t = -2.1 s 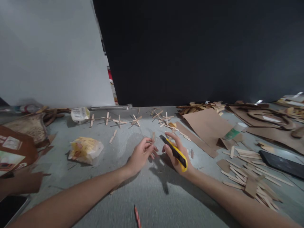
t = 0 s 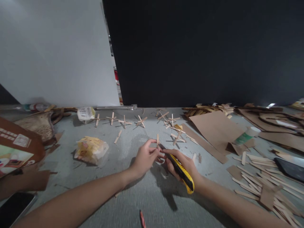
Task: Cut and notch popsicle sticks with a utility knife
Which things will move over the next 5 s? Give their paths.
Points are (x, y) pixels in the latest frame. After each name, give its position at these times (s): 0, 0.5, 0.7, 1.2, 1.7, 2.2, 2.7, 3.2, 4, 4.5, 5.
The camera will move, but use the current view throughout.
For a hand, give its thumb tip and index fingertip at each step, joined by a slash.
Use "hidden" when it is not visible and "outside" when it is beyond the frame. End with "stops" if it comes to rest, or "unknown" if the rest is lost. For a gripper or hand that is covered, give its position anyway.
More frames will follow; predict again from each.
yellow and black utility knife: (180, 168) (179, 168) (180, 168) (183, 159) (186, 155) (183, 159) (182, 162) (183, 162) (185, 158) (181, 163) (180, 164)
right hand: (166, 160)/(162, 153) (165, 159)/(161, 153) (167, 159)/(162, 153) (169, 152)/(165, 147) (173, 149)/(170, 143) (170, 152)/(166, 146) (168, 153)/(165, 148) (169, 155)/(167, 147) (170, 152)/(167, 145) (167, 156)/(165, 150) (167, 157)/(164, 150)

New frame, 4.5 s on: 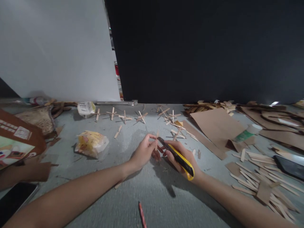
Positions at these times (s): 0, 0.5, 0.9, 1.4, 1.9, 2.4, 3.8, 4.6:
yellow and black utility knife: (180, 158) (179, 159) (179, 158) (181, 156) (178, 159) (179, 157) (180, 151) (181, 151)
right hand: (166, 152)/(164, 145) (166, 152)/(164, 145) (166, 151)/(164, 144) (167, 149)/(165, 143) (166, 152)/(163, 146) (166, 150)/(163, 144) (167, 147)/(164, 140) (168, 145)/(165, 141)

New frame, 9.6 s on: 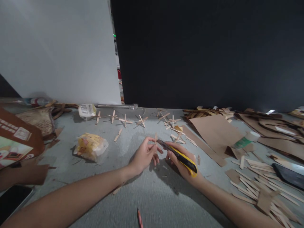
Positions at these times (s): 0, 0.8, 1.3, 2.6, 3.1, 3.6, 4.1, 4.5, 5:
left hand: (160, 143)/(156, 143) (160, 143)/(156, 144) (160, 143)/(155, 145) (162, 144)/(156, 144) (161, 144)/(154, 144) (161, 143)/(155, 143) (162, 144)/(157, 145) (162, 144)/(155, 143) (163, 146)/(156, 134)

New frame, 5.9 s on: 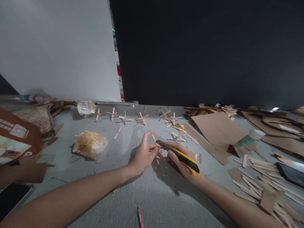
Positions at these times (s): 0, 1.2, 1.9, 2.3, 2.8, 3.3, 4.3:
yellow and black utility knife: (181, 157) (182, 157) (186, 163) (182, 164) (184, 166) (183, 165) (186, 171)
short popsicle stick piece: (154, 138) (154, 139) (154, 138) (155, 140) (157, 140) (158, 141) (161, 146)
left hand: (164, 144)/(155, 133) (164, 146)/(157, 136) (163, 145)/(154, 131) (159, 151)/(157, 133) (159, 153)/(159, 134) (163, 152)/(160, 135) (163, 157)/(164, 138)
right hand: (168, 150)/(163, 145) (169, 152)/(163, 146) (171, 154)/(167, 149) (170, 155)/(164, 148) (170, 157)/(163, 149) (170, 156)/(163, 149) (173, 161)/(164, 154)

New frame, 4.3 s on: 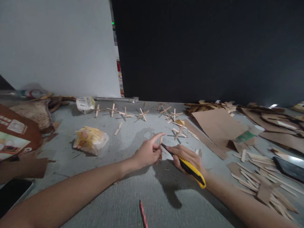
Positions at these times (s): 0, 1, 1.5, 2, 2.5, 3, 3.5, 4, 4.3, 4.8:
yellow and black utility knife: (187, 165) (185, 166) (189, 160) (187, 159) (186, 159) (187, 155) (188, 152) (180, 166) (176, 166) (174, 167)
short popsicle stick piece: (161, 141) (162, 141) (161, 141) (158, 138) (157, 137) (158, 137) (158, 137) (165, 144) stops
left hand: (163, 152)/(165, 134) (165, 152)/(165, 135) (164, 150)/(165, 134) (167, 147)/(161, 133) (169, 145)/(159, 133) (168, 145)/(160, 134) (167, 147)/(161, 132) (168, 156)/(170, 139) (166, 157)/(171, 139) (166, 158)/(171, 140)
right hand: (174, 155)/(165, 149) (174, 154)/(164, 147) (175, 149)/(167, 148) (173, 149)/(166, 146) (169, 152)/(167, 146) (171, 146)/(169, 145) (174, 145)/(169, 144) (168, 151)/(166, 149) (168, 153)/(164, 152) (167, 154)/(165, 153)

